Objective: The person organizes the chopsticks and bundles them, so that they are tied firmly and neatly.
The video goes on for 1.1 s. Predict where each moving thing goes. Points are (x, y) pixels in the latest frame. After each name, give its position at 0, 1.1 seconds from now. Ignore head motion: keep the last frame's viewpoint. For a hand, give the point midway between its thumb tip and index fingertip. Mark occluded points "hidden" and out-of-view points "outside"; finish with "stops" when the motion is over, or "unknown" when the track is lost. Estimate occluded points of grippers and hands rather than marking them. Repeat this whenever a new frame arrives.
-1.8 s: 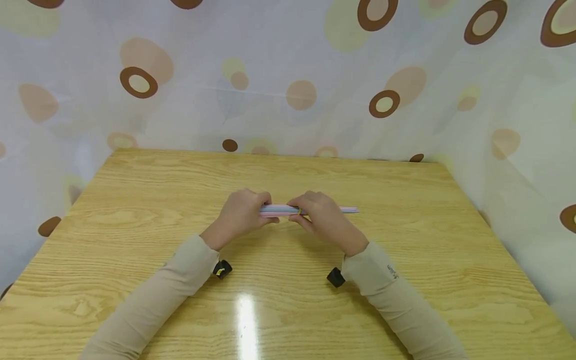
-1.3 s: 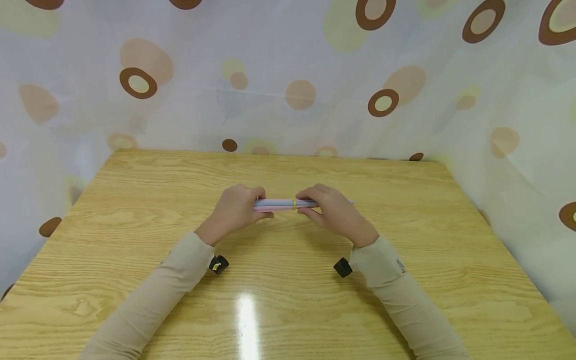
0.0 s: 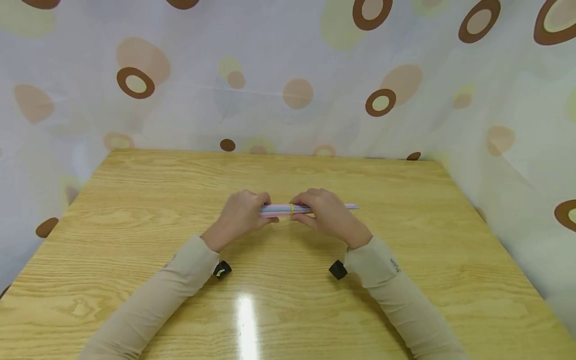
right hand: (297, 211) (310, 211)

